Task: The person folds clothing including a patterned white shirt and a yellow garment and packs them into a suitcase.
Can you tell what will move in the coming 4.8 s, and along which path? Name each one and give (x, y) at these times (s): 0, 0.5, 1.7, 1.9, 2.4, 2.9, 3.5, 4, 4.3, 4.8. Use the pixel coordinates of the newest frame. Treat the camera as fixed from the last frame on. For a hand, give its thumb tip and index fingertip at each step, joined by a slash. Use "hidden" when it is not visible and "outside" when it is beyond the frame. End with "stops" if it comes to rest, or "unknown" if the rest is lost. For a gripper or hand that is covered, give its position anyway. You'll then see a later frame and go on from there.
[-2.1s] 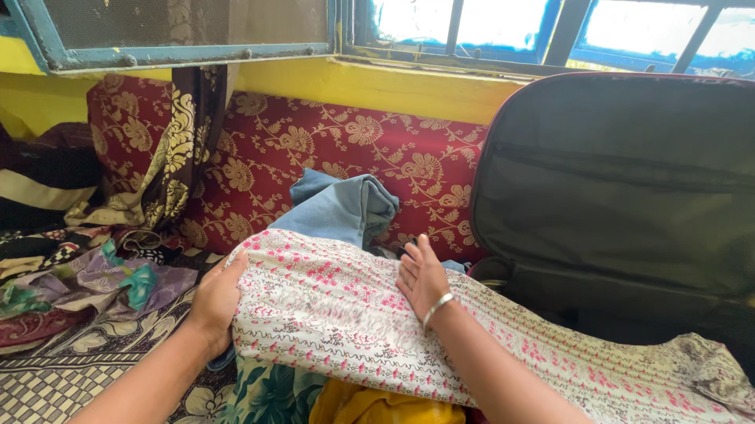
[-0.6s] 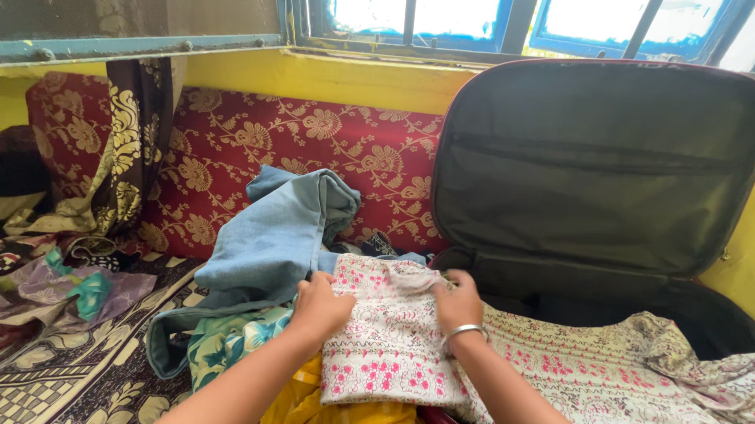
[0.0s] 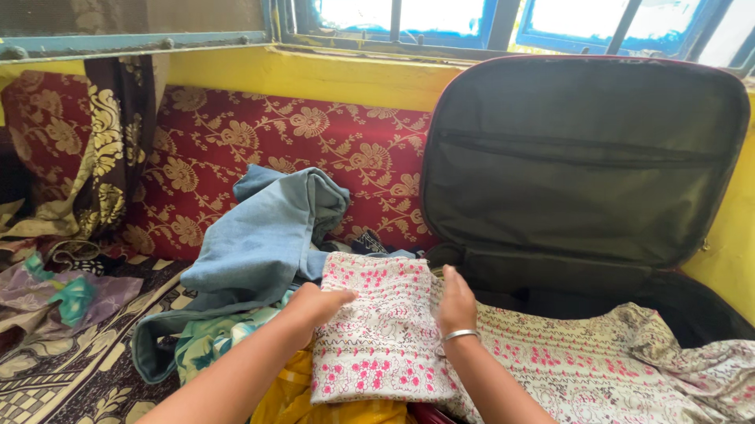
white shirt with pink and black pattern: (495, 353) (518, 358) (580, 381) (576, 376) (576, 376) (582, 382) (573, 384) (553, 381) (544, 380) (554, 372)
left hand: (352, 297)/(331, 304) (357, 276)/(346, 267) (475, 389)/(464, 387) outside (432, 411)/(427, 393) outside/(466, 340) outside/(495, 388) (626, 410)/(614, 389) (635, 409)/(621, 384) outside/(666, 415)
right hand: (451, 268)/(444, 266) (438, 269)/(418, 273) (495, 335)/(498, 320) (519, 326)/(526, 309) outside (538, 394)/(559, 410) (555, 404)/(573, 414) (744, 416)/(686, 388) (720, 344)/(716, 340) outside

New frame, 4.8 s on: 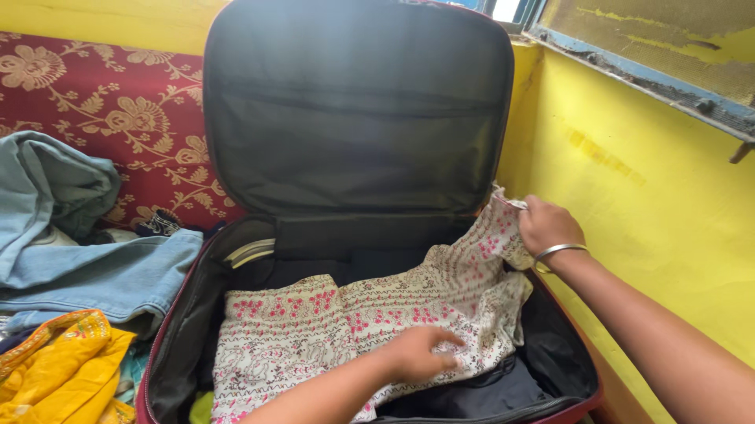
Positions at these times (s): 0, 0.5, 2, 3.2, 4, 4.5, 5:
white shirt with pink and black pattern: (372, 330) (367, 339) (366, 338) (354, 337) (364, 339) stops
left hand: (460, 367)/(461, 345) (378, 279)/(380, 297) (369, 321)/(348, 290) (417, 400)/(437, 349) (417, 382)/(443, 359) (390, 403)/(411, 331) (270, 420)/(298, 389)
right hand: (524, 209)/(529, 211) (475, 282)/(483, 282) (503, 251)/(508, 240) (491, 305)/(493, 295) (540, 288)/(538, 274) (510, 316)/(495, 305) (519, 361)/(486, 348)

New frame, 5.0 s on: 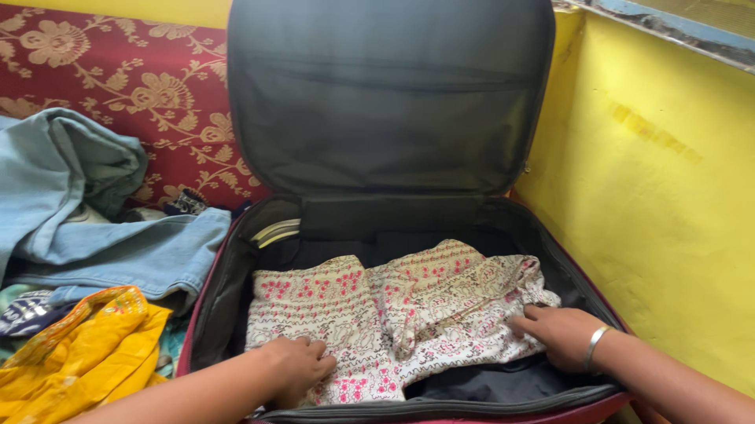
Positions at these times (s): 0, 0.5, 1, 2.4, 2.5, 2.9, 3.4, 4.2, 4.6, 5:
white shirt with pink and black pattern: (389, 320) (398, 324) (410, 337) (407, 320) (405, 323) (396, 319) (380, 316) (385, 322) (373, 328) (368, 331)
left hand: (300, 396)/(327, 368) (285, 394)/(313, 373) (356, 347)/(353, 337) (444, 249)/(452, 230) (454, 256)/(463, 236) (431, 239)/(430, 216) (480, 287)/(467, 247) (454, 231)/(455, 256) (441, 254)/(425, 268) (422, 278)/(416, 287)
right hand: (553, 347)/(517, 332) (584, 350)/(548, 343) (483, 301)/(476, 303) (544, 285)/(530, 282) (545, 281)/(535, 281) (549, 276)/(543, 270) (538, 287)/(537, 277) (524, 259)/(531, 250) (480, 278)/(481, 276) (496, 356)/(476, 339)

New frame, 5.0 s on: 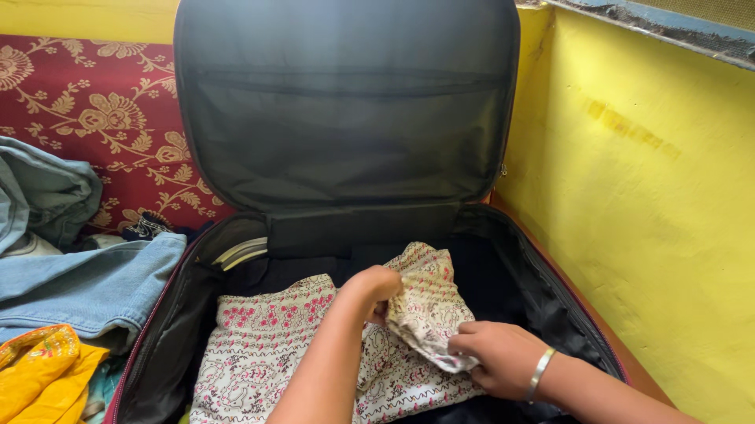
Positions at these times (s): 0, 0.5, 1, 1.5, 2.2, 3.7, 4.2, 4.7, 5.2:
white shirt with pink and black pattern: (342, 351) (345, 347) (347, 343) (351, 343) (373, 333) (362, 343) (357, 349) (360, 340) (359, 335)
left hand: (401, 290)/(396, 299) (392, 289)/(382, 278) (404, 267)/(401, 265) (405, 286)/(387, 292) (395, 248)/(400, 256) (374, 313)/(387, 294) (406, 334)/(376, 363) (422, 268)/(427, 236) (435, 294)/(432, 246)
right hand: (474, 374)/(453, 356) (456, 348)/(454, 344) (464, 354)/(455, 330) (443, 330)/(446, 317) (522, 248)/(513, 235) (486, 292)/(486, 279) (484, 308)/(488, 307) (515, 305)/(485, 274) (534, 273)/(528, 263)

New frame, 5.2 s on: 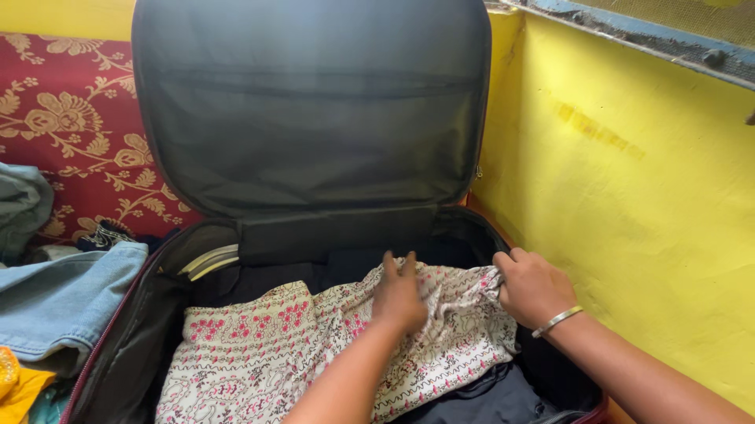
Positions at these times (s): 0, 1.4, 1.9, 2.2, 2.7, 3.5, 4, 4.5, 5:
white shirt with pink and black pattern: (336, 347) (319, 356) (313, 358) (309, 359) (309, 361) (314, 365) (312, 361) (284, 374) (256, 355)
left hand: (413, 302)/(409, 253) (391, 254)/(392, 289) (377, 280)/(371, 283) (399, 277)/(390, 265) (366, 275)/(359, 268) (385, 261)/(371, 262) (368, 288)/(358, 268) (333, 239)/(319, 274) (224, 324)/(198, 299)
right hand: (509, 278)/(503, 268) (437, 290)/(438, 283) (436, 380)/(422, 332) (435, 389)/(412, 335) (419, 341)/(423, 323) (422, 366)/(428, 363) (420, 360)/(414, 345) (329, 367)/(315, 332) outside/(199, 381)

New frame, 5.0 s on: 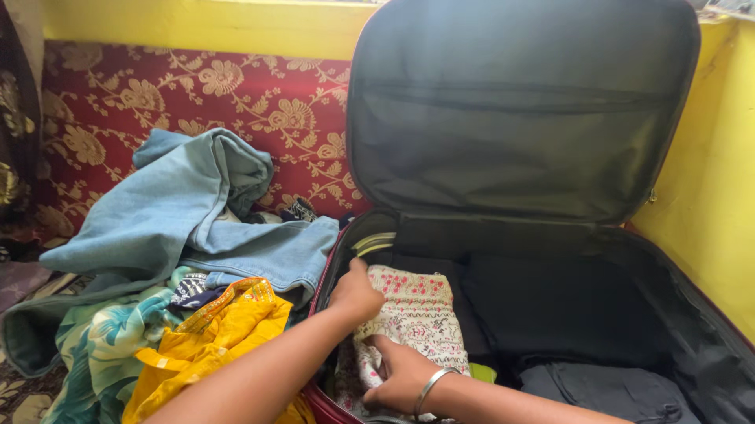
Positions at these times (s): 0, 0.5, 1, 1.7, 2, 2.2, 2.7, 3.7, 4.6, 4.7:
white shirt with pink and black pattern: (407, 330) (408, 344) (410, 349) (411, 356) (411, 357) (413, 359) (407, 353) (441, 340) (433, 378) (429, 382)
left hand: (378, 297)/(359, 272) (410, 306)/(423, 285) (432, 310)/(444, 289) (424, 296)/(418, 274) (417, 298)/(388, 273) (415, 298)/(386, 275) (408, 305)/(374, 286) (394, 317)/(377, 302) (380, 423)/(391, 324) outside/(390, 334)
right hand: (370, 399)/(365, 339) (399, 399)/(375, 390) outside (453, 367)/(472, 381) (445, 396)/(453, 394) (446, 405)/(446, 396) (463, 384)/(455, 378) (493, 334)/(507, 321) outside/(490, 417) outside/(510, 421)

